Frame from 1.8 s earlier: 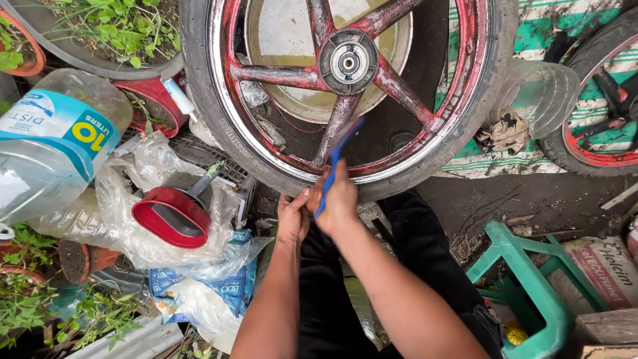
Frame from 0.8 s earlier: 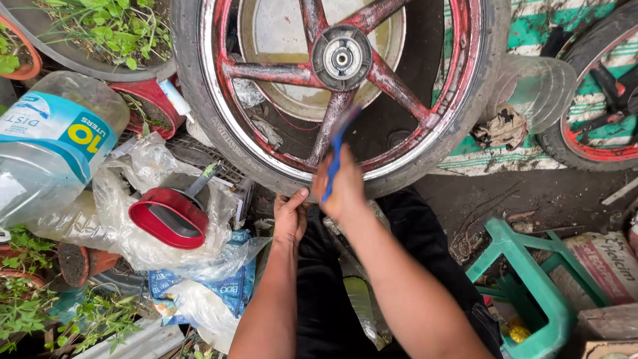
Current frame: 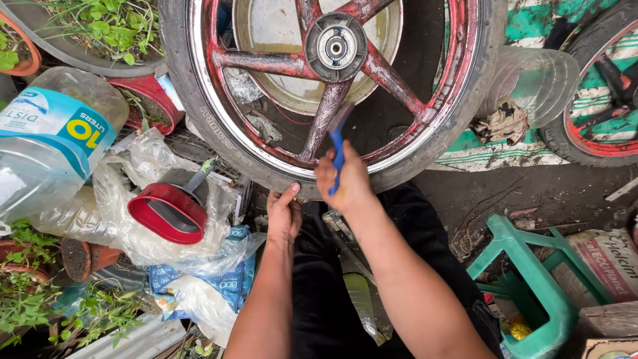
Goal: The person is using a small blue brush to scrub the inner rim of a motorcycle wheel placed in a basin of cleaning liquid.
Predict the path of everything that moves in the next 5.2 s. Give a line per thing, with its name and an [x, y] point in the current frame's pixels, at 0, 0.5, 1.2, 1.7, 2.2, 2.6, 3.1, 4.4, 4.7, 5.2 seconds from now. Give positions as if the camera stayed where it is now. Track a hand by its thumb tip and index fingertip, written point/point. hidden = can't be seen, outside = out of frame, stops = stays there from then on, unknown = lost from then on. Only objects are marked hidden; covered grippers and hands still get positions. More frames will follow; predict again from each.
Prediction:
small blue brush: [337, 143] [323, 153] [383, 99] [373, 88] [394, 128] [401, 129] [358, 88] [389, 57] [409, 29] [379, 122]
red five-spoke motorcycle wheel with silver rim edge: [336, 48] [336, 46] [329, 46] [303, 73] [312, 78] [310, 83] [312, 80] [330, 48] [333, 43] [336, 43]
left hand: [298, 186]/[288, 181] [295, 179]/[284, 175] [290, 181]/[273, 173] [294, 185]/[279, 175] [298, 180]/[285, 169] [298, 181]/[285, 171] [301, 179]/[287, 173] [303, 170]/[276, 164] [300, 167]/[276, 160] [300, 162]/[282, 155]
right hand: [345, 140]/[332, 155] [331, 152]/[315, 167] [424, 126]/[396, 91] [409, 116]/[394, 79] [419, 143]/[416, 117] [455, 154]/[419, 117] [380, 102]/[367, 77] [404, 69]/[424, 44] [432, 39]/[450, 22] [391, 135]/[376, 130]

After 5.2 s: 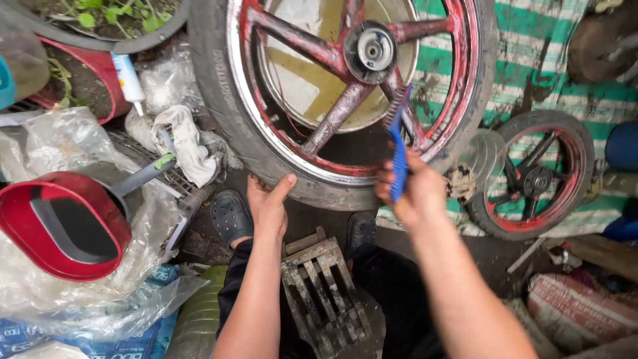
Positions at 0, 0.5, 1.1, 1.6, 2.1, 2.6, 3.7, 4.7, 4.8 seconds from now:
small blue brush: [397, 138] [407, 124] [392, 122] [408, 85] [404, 111] [383, 81] [397, 115] [395, 91] [403, 99]
red five-spoke motorcycle wheel with silver rim edge: [369, 52] [367, 51] [351, 65] [347, 55] [346, 58] [338, 63] [350, 56] stops
left hand: [296, 173]/[270, 165] [289, 174]/[266, 167] [256, 183]/[235, 177] [261, 157]/[207, 151] [282, 149]/[208, 136] [267, 159]/[200, 141] [286, 157]/[228, 140] [267, 154]/[199, 140] [268, 153]/[199, 142]
right hand: [407, 153]/[391, 146] [421, 141]/[413, 134] [408, 141]/[399, 133] [422, 102]/[409, 99] [425, 123]/[414, 122] [390, 110]/[381, 103] [407, 135]/[400, 131] [421, 102]/[412, 83] [434, 109]/[421, 91]

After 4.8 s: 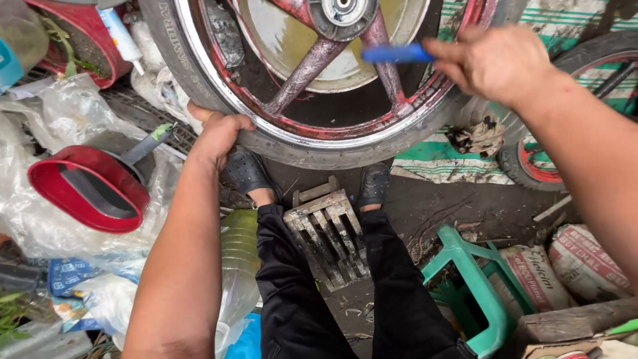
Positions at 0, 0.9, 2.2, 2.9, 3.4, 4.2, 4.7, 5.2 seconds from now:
small blue brush: [404, 54] [411, 75] [413, 93] [380, 106] [371, 84] [366, 102] [363, 101] [360, 52]
red five-spoke motorcycle wheel with silver rim edge: [342, 6] [339, 2] [341, 3] [341, 6] [332, 18] [288, 31] [308, 18] [298, 26]
left hand: [252, 125]/[188, 112] [251, 125]/[186, 109] [250, 121]/[183, 108] [253, 106]/[185, 107] [305, 168]/[286, 148] [307, 171]/[281, 163] [319, 170]/[278, 160] [305, 171]/[283, 160]
right hand: [438, 67]/[427, 42] [441, 78]/[435, 62] [442, 91]/[436, 79] [405, 112]/[420, 119] [384, 49]/[403, 59] [362, 66]/[390, 63] [418, 98]/[410, 70] [390, 42]/[414, 21]

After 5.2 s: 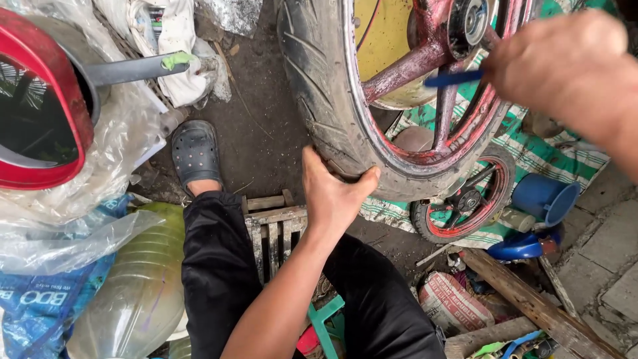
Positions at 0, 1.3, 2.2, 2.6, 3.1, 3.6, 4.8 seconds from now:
small blue brush: [459, 78] [457, 142] [470, 74] [474, 92] [478, 71] [446, 78] [498, 107]
left hand: [376, 169]/[329, 152] [368, 170]/[308, 145] [366, 163]/[306, 139] [356, 159]/[277, 137] [355, 158]/[276, 137] [353, 154]/[277, 131] [343, 154]/[301, 123]
right hand: [509, 81]/[519, 73] [481, 145]/[504, 140] [498, 74]/[539, 97] [510, 105]/[511, 92] [513, 84]/[512, 65] [473, 88]/[472, 74] [525, 121]/[520, 116]

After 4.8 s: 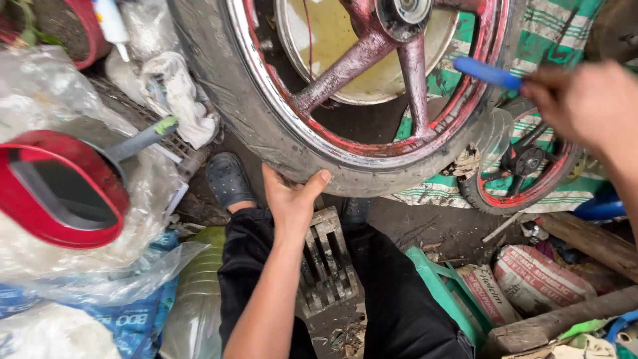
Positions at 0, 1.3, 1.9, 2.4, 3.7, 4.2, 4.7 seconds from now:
small blue brush: [493, 75] [424, 108] [440, 52] [446, 10] [431, 59] [415, 43] [489, 2]
red five-spoke motorcycle wheel with silver rim edge: [395, 12] [325, 3] [331, 9] [328, 22] [333, 29] stops
left hand: [325, 170]/[286, 148] [205, 93]/[212, 113] [235, 92]/[226, 136] [236, 121]/[236, 153] [262, 136]/[260, 160] [267, 129]/[265, 149] [254, 138]/[251, 153]
right hand: [527, 83]/[524, 76] [444, 139]/[428, 141] [456, 80]/[438, 92] [461, 30]/[442, 40] [440, 94]/[428, 87] [419, 81]/[419, 66] [500, 49]/[501, 33]

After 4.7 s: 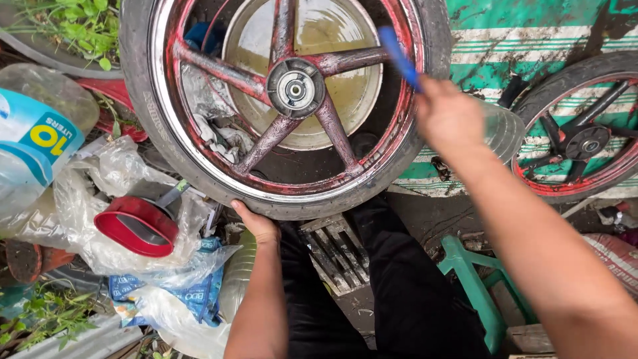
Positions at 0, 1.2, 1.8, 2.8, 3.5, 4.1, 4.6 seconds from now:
small blue brush: [402, 60] [342, 80] [315, 68] [390, 76] [338, 74] [380, 100] [401, 107]
red five-spoke motorcycle wheel with silver rim edge: [295, 89] [292, 96] [290, 96] [294, 100] stops
left hand: [234, 194]/[247, 192] [209, 179]/[197, 191] [192, 145]/[174, 164] [202, 147]/[171, 164] [207, 137]/[167, 146] [214, 143]/[170, 153] [218, 145]/[170, 150]
right hand: [419, 98]/[420, 82] [365, 104]/[360, 89] [341, 97]/[340, 87] [411, 94]/[412, 87] [353, 89]/[350, 81] [398, 127]/[394, 109] [407, 147]/[410, 131]

